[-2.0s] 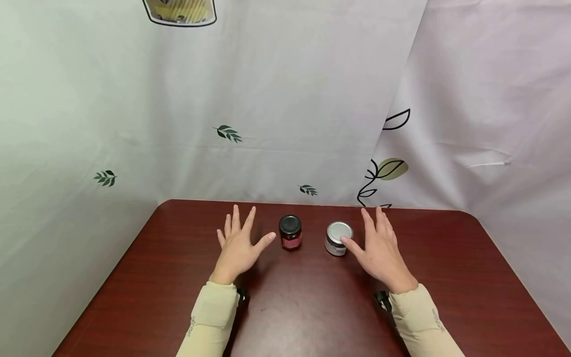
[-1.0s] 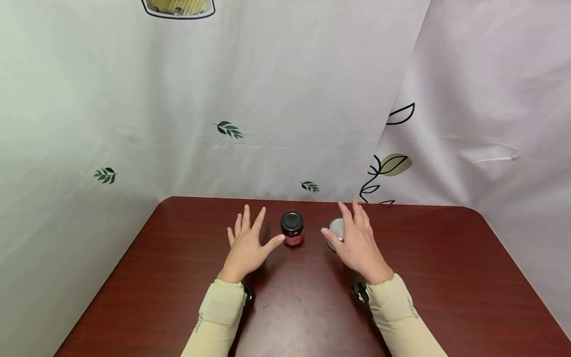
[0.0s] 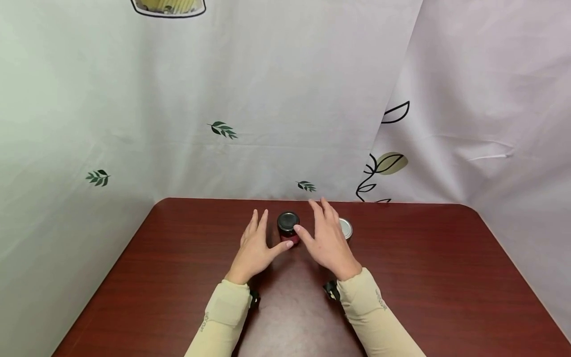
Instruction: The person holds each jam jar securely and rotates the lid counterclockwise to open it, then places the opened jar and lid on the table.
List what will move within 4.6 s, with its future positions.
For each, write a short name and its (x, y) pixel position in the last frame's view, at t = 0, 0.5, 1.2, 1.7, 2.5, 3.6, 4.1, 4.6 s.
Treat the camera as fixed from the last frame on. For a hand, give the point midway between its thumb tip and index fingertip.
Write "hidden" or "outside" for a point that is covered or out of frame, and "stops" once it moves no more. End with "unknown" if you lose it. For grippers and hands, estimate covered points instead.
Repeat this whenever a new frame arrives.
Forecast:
left hand: (274, 226) (275, 227) (279, 229) (284, 230) (281, 232) (284, 232) (283, 229) (285, 225)
right hand: (300, 214) (292, 216) (283, 222) (283, 225) (284, 224) (284, 221) (284, 222) (282, 217)

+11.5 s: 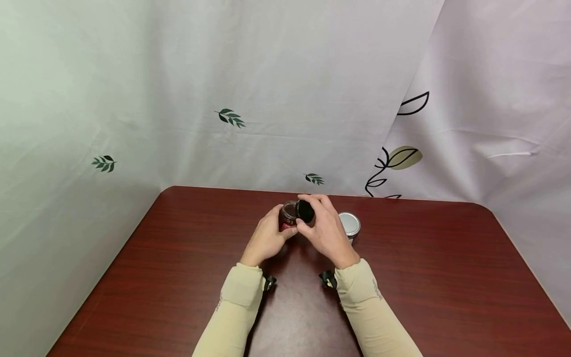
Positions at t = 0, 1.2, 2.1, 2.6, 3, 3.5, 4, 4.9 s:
black jar lid with white lining: (305, 210) (309, 212) (309, 212) (308, 213) (307, 213) (307, 215) (307, 218) (306, 223)
right hand: (295, 209) (300, 211) (302, 210) (301, 212) (301, 213) (300, 215) (300, 218) (299, 222)

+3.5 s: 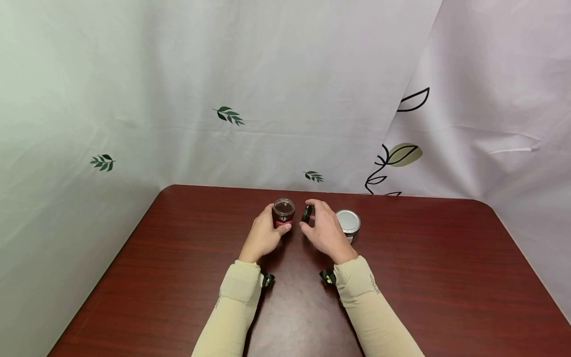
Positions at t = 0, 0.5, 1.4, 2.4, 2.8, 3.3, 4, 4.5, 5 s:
black jar lid with white lining: (307, 213) (307, 216) (306, 221) (304, 224) (303, 225) stops
right hand: (300, 213) (300, 216) (299, 220) (297, 223) (299, 223) (299, 225) (300, 227) stops

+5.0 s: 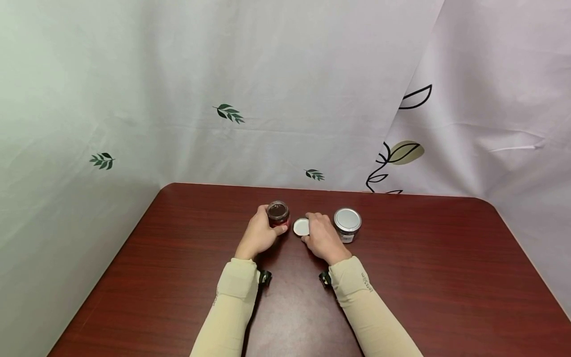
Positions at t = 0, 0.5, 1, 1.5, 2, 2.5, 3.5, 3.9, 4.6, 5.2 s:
left hand: (275, 218) (274, 218) (274, 219) (271, 214) (271, 209) (268, 205) (269, 200) (272, 198) (287, 198) (304, 203)
right hand: (302, 228) (302, 229) (302, 228) (301, 227) (301, 223) (300, 220) (311, 213) (319, 212) (331, 211) (339, 210)

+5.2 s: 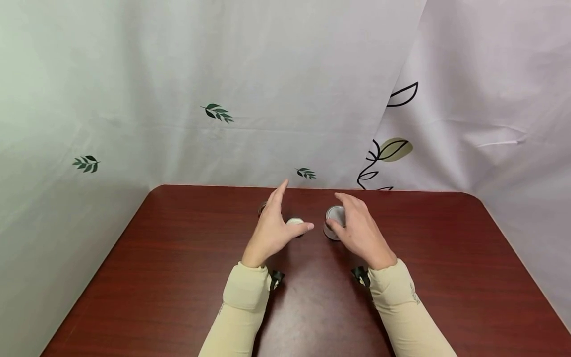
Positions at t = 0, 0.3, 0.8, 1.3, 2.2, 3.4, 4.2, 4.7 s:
left hand: (295, 202) (305, 206) (314, 210) (320, 213) (333, 219) (335, 224) stops
right hand: (330, 208) (331, 209) (335, 209) (336, 210) (336, 212) (334, 219) stops

